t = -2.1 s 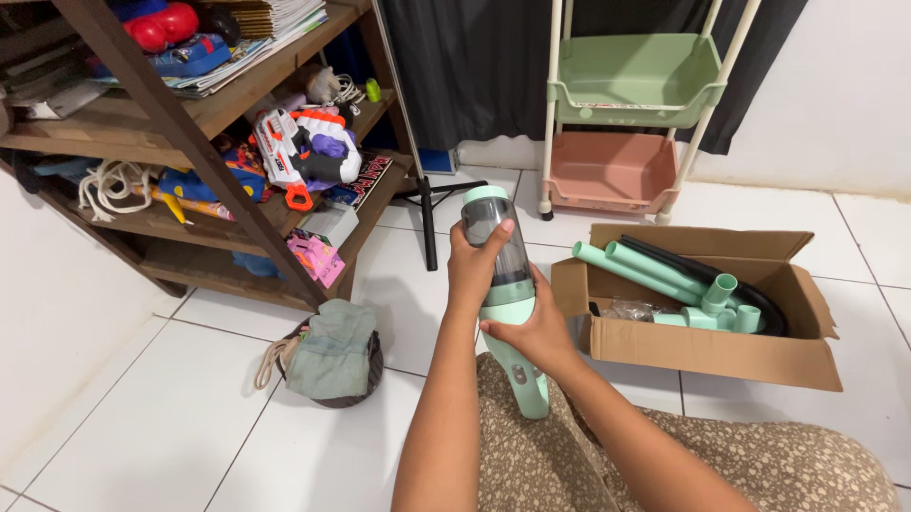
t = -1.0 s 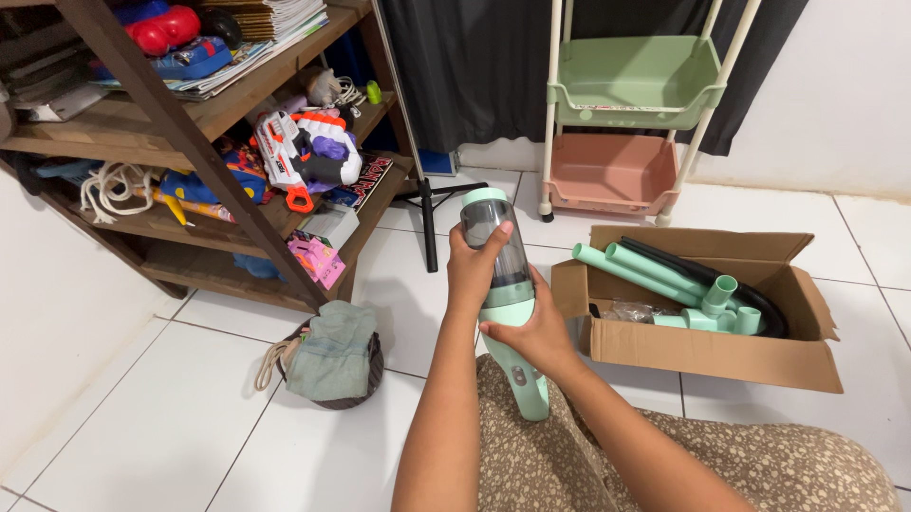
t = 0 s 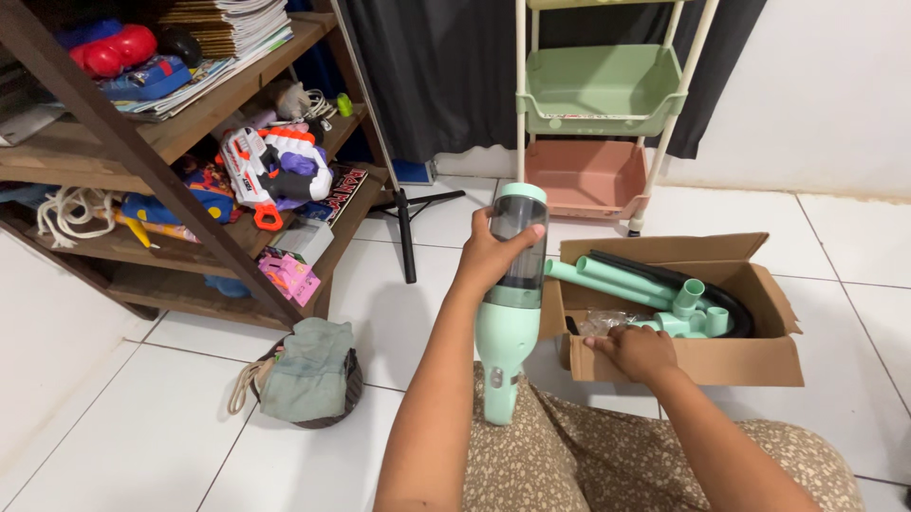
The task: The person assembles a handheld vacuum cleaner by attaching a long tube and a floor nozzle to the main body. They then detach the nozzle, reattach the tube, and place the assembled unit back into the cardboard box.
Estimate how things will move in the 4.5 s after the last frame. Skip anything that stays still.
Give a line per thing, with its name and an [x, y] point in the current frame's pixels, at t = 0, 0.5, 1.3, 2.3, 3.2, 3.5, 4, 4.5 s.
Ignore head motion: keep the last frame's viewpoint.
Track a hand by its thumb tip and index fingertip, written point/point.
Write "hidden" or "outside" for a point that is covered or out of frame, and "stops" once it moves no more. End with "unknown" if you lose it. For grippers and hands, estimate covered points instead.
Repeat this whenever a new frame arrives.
mint handheld vacuum body: [511, 299] [538, 313] [548, 350] [548, 358] [554, 364] [557, 366] [564, 365] [575, 370]
mint extension tube: [608, 286] [608, 286] [608, 286] [619, 299] [629, 241] [643, 235] [747, 189] [693, 215]
open cardboard box: [672, 313] [692, 323] [695, 327] stops
left hand: [539, 232]/[495, 211] [580, 245]/[556, 229] [589, 281]/[551, 277] [583, 288]/[543, 284] [592, 295]/[556, 288] [602, 302]/[560, 277] [612, 307]/[576, 268] [632, 318]/[599, 271]
right hand: [588, 341]/[613, 350] [605, 360]/[624, 358] [615, 316]/[608, 318] [616, 292]/[613, 297] [677, 232]/[659, 235] [691, 224]/[656, 235] [701, 219]/[703, 222] [669, 243]/[666, 245]

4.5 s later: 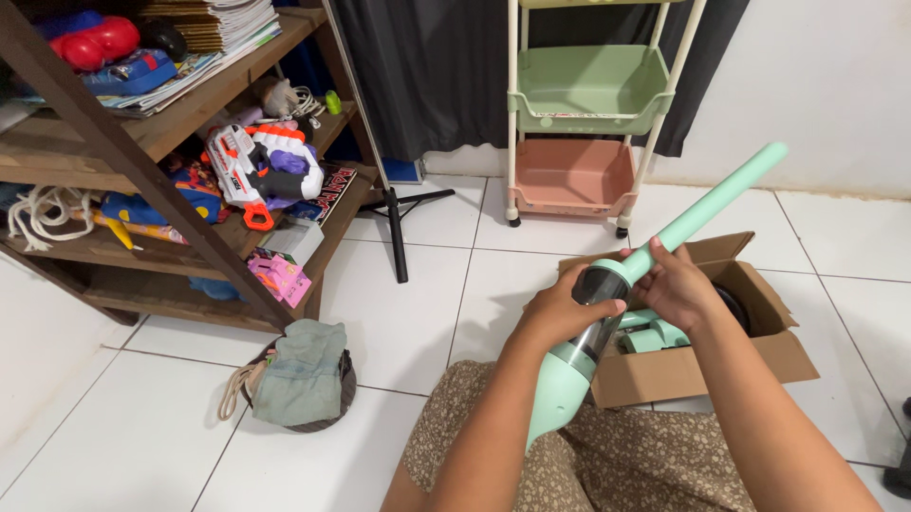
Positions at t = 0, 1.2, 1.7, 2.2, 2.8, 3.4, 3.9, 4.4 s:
mint handheld vacuum body: [565, 366] [573, 363] [592, 365] [605, 393] [589, 403] [578, 408] [577, 420] [569, 431]
mint extension tube: [703, 209] [678, 207] [683, 176] [647, 198] [623, 204] [590, 199] [582, 209] [575, 214]
left hand: [621, 314]/[588, 268] [628, 318]/[595, 271] [651, 292]/[611, 251] [645, 313]/[596, 279] [593, 254]/[574, 268] [597, 232]/[596, 251] [588, 250]/[584, 268] [580, 254]/[579, 271]
right hand: [655, 240]/[652, 241] [635, 254]/[631, 248] [647, 226]/[636, 224] [630, 251]/[618, 250] [610, 266]/[594, 261] [586, 269]/[572, 275] [582, 283]/[567, 283] [575, 291]/[559, 297]

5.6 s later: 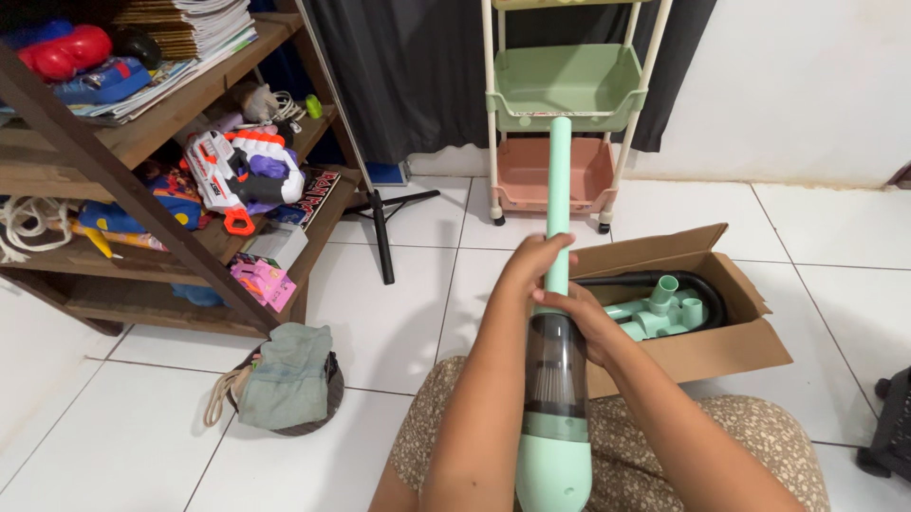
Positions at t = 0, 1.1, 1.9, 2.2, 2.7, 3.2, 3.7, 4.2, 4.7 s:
mint handheld vacuum body: [555, 422] [573, 431] [567, 436] [601, 389] [625, 350] [600, 371] [577, 385] [561, 391] [569, 395]
mint extension tube: [559, 206] [563, 208] [556, 213] [625, 207] [646, 221] [621, 209] [577, 199] [558, 216] [573, 220]
left hand: [571, 235]/[569, 246] [586, 235]/[580, 238] [576, 237]/[575, 244] [537, 281]/[522, 279] unknown
right hand: [538, 296]/[537, 291] [572, 310]/[543, 317] [560, 319]/[534, 325] [609, 321]/[576, 321] [628, 321]/[594, 321] [608, 314]/[575, 317] [575, 306]/[548, 320] [555, 328]/[539, 322] [564, 329]/[550, 323]

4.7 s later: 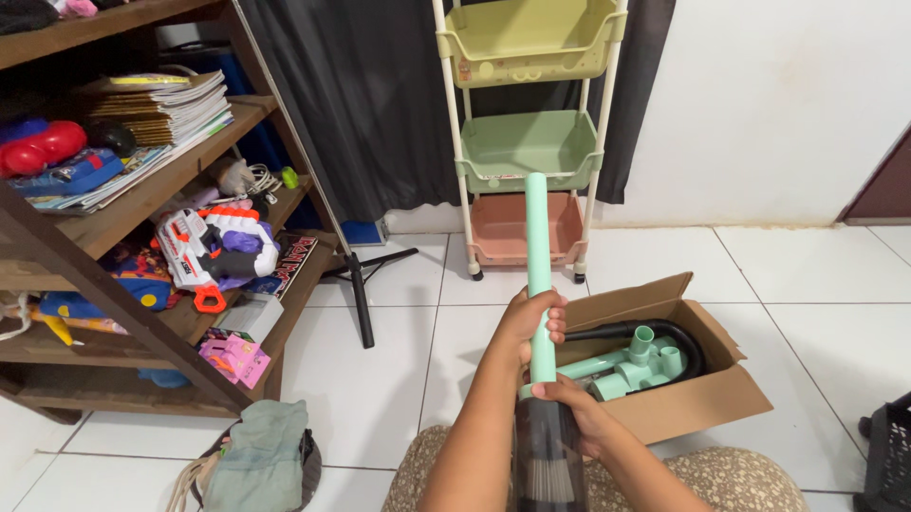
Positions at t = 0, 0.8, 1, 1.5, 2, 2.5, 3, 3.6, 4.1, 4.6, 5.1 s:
mint handheld vacuum body: [549, 455] [563, 460] [562, 460] [569, 427] [529, 385] [522, 396] [512, 407] [519, 401] [489, 365] [446, 356] [458, 362]
mint extension tube: [539, 276] [552, 279] [554, 277] [604, 211] [656, 214] [631, 241] [649, 268] [655, 278] [676, 292] [619, 283] [624, 291]
left hand: [563, 302]/[552, 295] [570, 299]/[562, 304] [572, 295]/[561, 302] [583, 320]/[564, 308] [588, 372]/[547, 287] [564, 378]/[532, 315] [527, 442]/[501, 360] [543, 441]/[503, 364] [511, 402]/[506, 325] [467, 385]/[469, 319] [479, 393]/[476, 327]
right hand: [539, 386]/[526, 379] [557, 380]/[546, 387] [557, 377]/[546, 383] [585, 307]/[571, 308] [580, 286]/[568, 293] [580, 290]/[562, 297] [590, 301]/[583, 313] [575, 316]/[574, 320] [633, 291]/[626, 296] [650, 308]/[632, 309] [636, 329]/[628, 324]

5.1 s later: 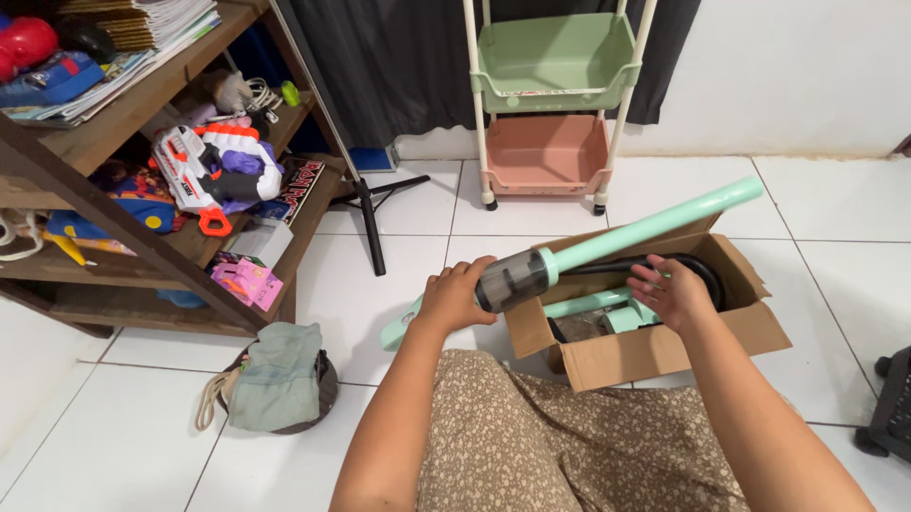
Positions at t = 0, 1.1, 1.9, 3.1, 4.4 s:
mint handheld vacuum body: [473, 294] [524, 396] [534, 397] [538, 424] [521, 418]
mint extension tube: [655, 225] [554, 198] [569, 217] [601, 262] [597, 263]
mint T-shaped floor nozzle: [692, 299] [692, 299] [689, 281] [699, 141] [672, 128]
left hand: [493, 325]/[492, 259] [561, 246]/[529, 208] [572, 265]/[546, 228] [593, 329]/[569, 272] [627, 247]/[611, 202]
right hand: [661, 266]/[652, 260] [578, 289]/[555, 310] [677, 287]/[696, 281] [684, 152]/[666, 161] [666, 138]/[638, 150]

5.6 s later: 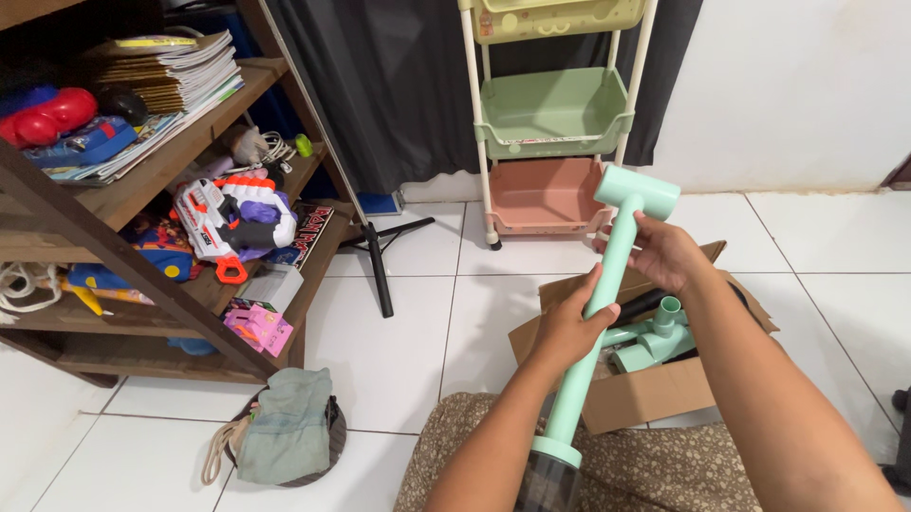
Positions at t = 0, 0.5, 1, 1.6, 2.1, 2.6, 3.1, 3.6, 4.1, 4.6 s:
mint handheld vacuum body: [548, 481] [556, 480] [552, 476] [555, 417] [598, 383] [589, 373] [575, 355] [567, 368] [548, 410] [527, 449]
mint extension tube: [594, 324] [605, 326] [601, 326] [572, 180] [609, 116] [586, 125] [575, 115] [569, 124] [569, 184] [567, 240]
mint T-shaped floor nozzle: [636, 195] [651, 194] [644, 193] [585, 25] outside outside outside outside [582, 58] [595, 99]
left hand: [617, 311]/[597, 264] [627, 317]/[608, 267] [622, 307]/[601, 258] [593, 155]/[558, 118] [563, 287]/[552, 266] [573, 345]/[564, 321] [579, 328]/[540, 294] [545, 334]/[555, 317] [526, 251]/[528, 249] [575, 249]/[563, 231]
right hand: [641, 210]/[618, 218] [670, 185]/[647, 195] [661, 199]/[626, 210] [580, 326]/[554, 320] [613, 262]/[596, 255] [592, 257]/[580, 250] [582, 276]/[595, 241] [583, 272]/[583, 240] [560, 291]/[559, 268] [611, 265]/[604, 268]

